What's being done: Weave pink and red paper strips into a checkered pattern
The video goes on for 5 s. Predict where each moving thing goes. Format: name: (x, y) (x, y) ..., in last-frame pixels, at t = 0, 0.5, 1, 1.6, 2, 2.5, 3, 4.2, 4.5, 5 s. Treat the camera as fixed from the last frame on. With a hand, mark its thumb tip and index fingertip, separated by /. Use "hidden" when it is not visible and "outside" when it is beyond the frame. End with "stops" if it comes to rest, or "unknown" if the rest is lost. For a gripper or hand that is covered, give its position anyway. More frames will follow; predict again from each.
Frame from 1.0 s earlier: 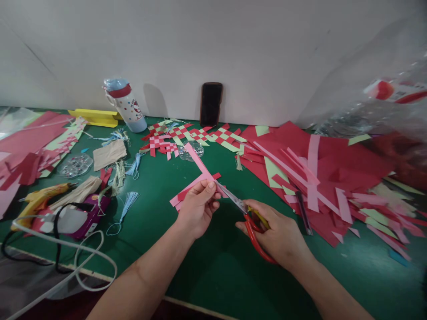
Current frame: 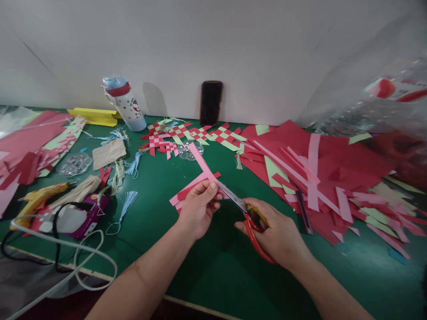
red and yellow scissors: (248, 216) (247, 215) (267, 211) (267, 212) (259, 220) (259, 220) (254, 217) (251, 217) stops
pink paper strip: (204, 165) (205, 166) (232, 185) (239, 189) (231, 201) (230, 209) (233, 207) stops
left hand: (219, 183)/(214, 188) (221, 183)/(215, 189) (242, 199)/(236, 207) (246, 204)/(238, 210) (229, 188)/(223, 195) (217, 180)/(213, 186) (223, 184)/(220, 191) (228, 187)/(222, 194) stops
right hand: (238, 221)/(241, 203) (238, 220)/(242, 203) (248, 215)/(256, 197) (243, 219)/(252, 202) (245, 227)/(244, 211) (246, 230)/(245, 212) (244, 220)/(248, 205) (241, 220)/(245, 204) stops

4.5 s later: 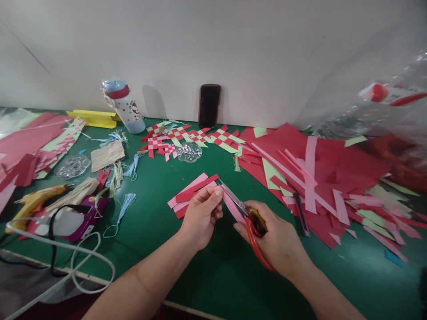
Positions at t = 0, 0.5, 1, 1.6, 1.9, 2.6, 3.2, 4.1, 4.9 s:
pink paper strip: (232, 207) (232, 207) (231, 207) (231, 207) (231, 207) (231, 207) (231, 208) (231, 207) (235, 225)

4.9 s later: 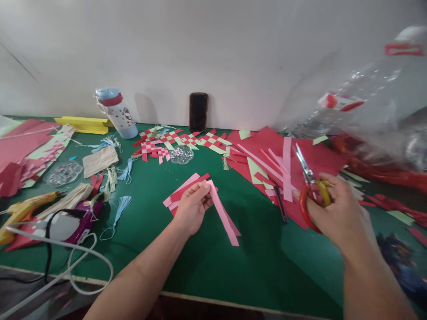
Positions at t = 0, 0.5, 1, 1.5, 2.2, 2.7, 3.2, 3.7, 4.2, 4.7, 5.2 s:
pink paper strip: (224, 214) (222, 224) (219, 229) (217, 231) (225, 205) (216, 211) (215, 211) (213, 206) (205, 208) stops
pink paper strip: (184, 186) (184, 186) (184, 186) (184, 186) (194, 177) hidden hidden hidden hidden hidden hidden
pink paper strip: (175, 205) (175, 205) (175, 205) (175, 205) (175, 205) (208, 187) (213, 191) (200, 206) stops
red paper strip: (189, 188) (189, 188) (189, 188) (189, 188) (199, 180) (212, 186) (211, 186) (204, 180) (202, 182) (201, 176) (241, 195)
left hand: (211, 184)/(208, 189) (218, 189)/(215, 194) (225, 195)/(220, 202) (229, 197)/(223, 203) (193, 190)/(196, 186) (205, 203)/(205, 195) (206, 201)/(205, 203) (199, 188)/(199, 188) (199, 191)/(198, 183) (197, 187)/(199, 178) (200, 193)/(199, 189)

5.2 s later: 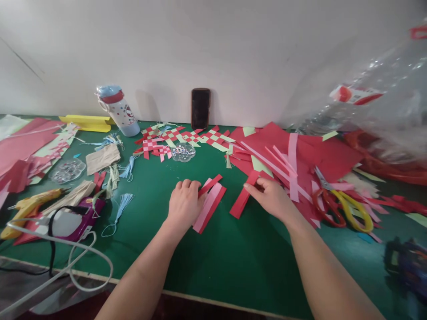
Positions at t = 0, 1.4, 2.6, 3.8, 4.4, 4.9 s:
pink paper strip: (207, 207) (213, 194) (205, 173) (191, 179) (200, 187) (201, 187)
pink paper strip: hidden (211, 191) (204, 173) (190, 179) (201, 187) (201, 187)
pink paper strip: (204, 203) (212, 194) (207, 174) (190, 179) (200, 187) (200, 187)
red paper strip: (213, 210) (213, 210) (213, 210) (206, 195) (238, 193) (236, 193)
left hand: (202, 192)/(201, 188) (217, 208)/(205, 191) (197, 181)/(204, 176) (191, 170)/(191, 170) (204, 180)/(204, 176) (206, 179)/(207, 177)
right hand: (244, 182)/(252, 188) (277, 174)/(278, 176) (284, 178)/(282, 178) (218, 192)/(219, 191) (250, 179)/(247, 176) (246, 178)/(246, 173)

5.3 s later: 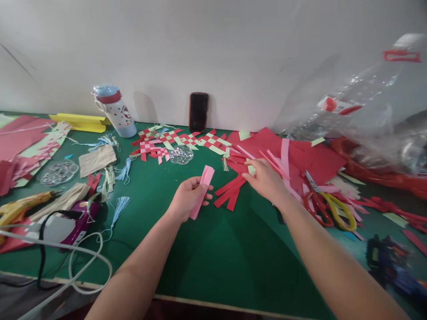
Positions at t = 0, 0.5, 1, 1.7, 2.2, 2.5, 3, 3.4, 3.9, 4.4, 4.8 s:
pink paper strip: (202, 191) (216, 193) (219, 207) (221, 209) (240, 200) (238, 214) (231, 213) (216, 240) (213, 258) (208, 250) (208, 248)
pink paper strip: (202, 191) (216, 192) (220, 206) (218, 204) (212, 191) (215, 184) (205, 208) stops
pink paper strip: (203, 191) (217, 194) (218, 207) stops
red paper strip: (229, 189) (233, 184) (233, 184) (233, 184) (233, 184) (233, 184) (233, 184) (233, 184) (232, 184) (234, 177) (258, 194)
left hand: (207, 184)/(210, 182) (223, 198)/(222, 194) (225, 196)/(227, 196) (223, 191)/(221, 191) (212, 189)/(211, 181) (223, 193)/(223, 185) (218, 190)/(220, 179) (199, 240)/(206, 235) (185, 254)/(190, 252) (186, 252)/(189, 248) (186, 254)/(187, 250)
right hand: (243, 175)/(244, 168) (231, 187)/(233, 183) (231, 189)/(231, 191) (232, 188)/(232, 190) (248, 182)/(250, 180) (243, 188)/(243, 192) (229, 214)/(223, 209) (225, 244)/(230, 256) (245, 182)/(240, 177) (244, 177)/(244, 174) (262, 201)/(265, 201)

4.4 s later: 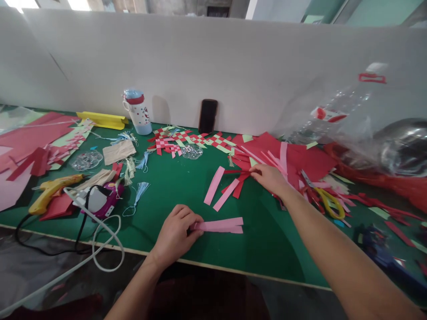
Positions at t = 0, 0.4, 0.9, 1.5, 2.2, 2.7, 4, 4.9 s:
red paper strip: (239, 172) (261, 185) (266, 196) (247, 211) (243, 205) (247, 209) (263, 215) (220, 215)
left hand: (200, 227)/(203, 224) (200, 229)/(201, 226) (199, 229)/(200, 226) (198, 229)/(199, 227) (198, 229)/(199, 227) (199, 228)/(200, 227) (199, 227)/(199, 226) (202, 241)/(205, 224)
right hand: (249, 172)/(249, 170) (264, 189)/(266, 191) (292, 194)/(289, 193) (259, 226)/(256, 223) (250, 215)/(252, 212) (251, 211)/(251, 208) (261, 215)/(260, 218) (220, 245)/(216, 250)

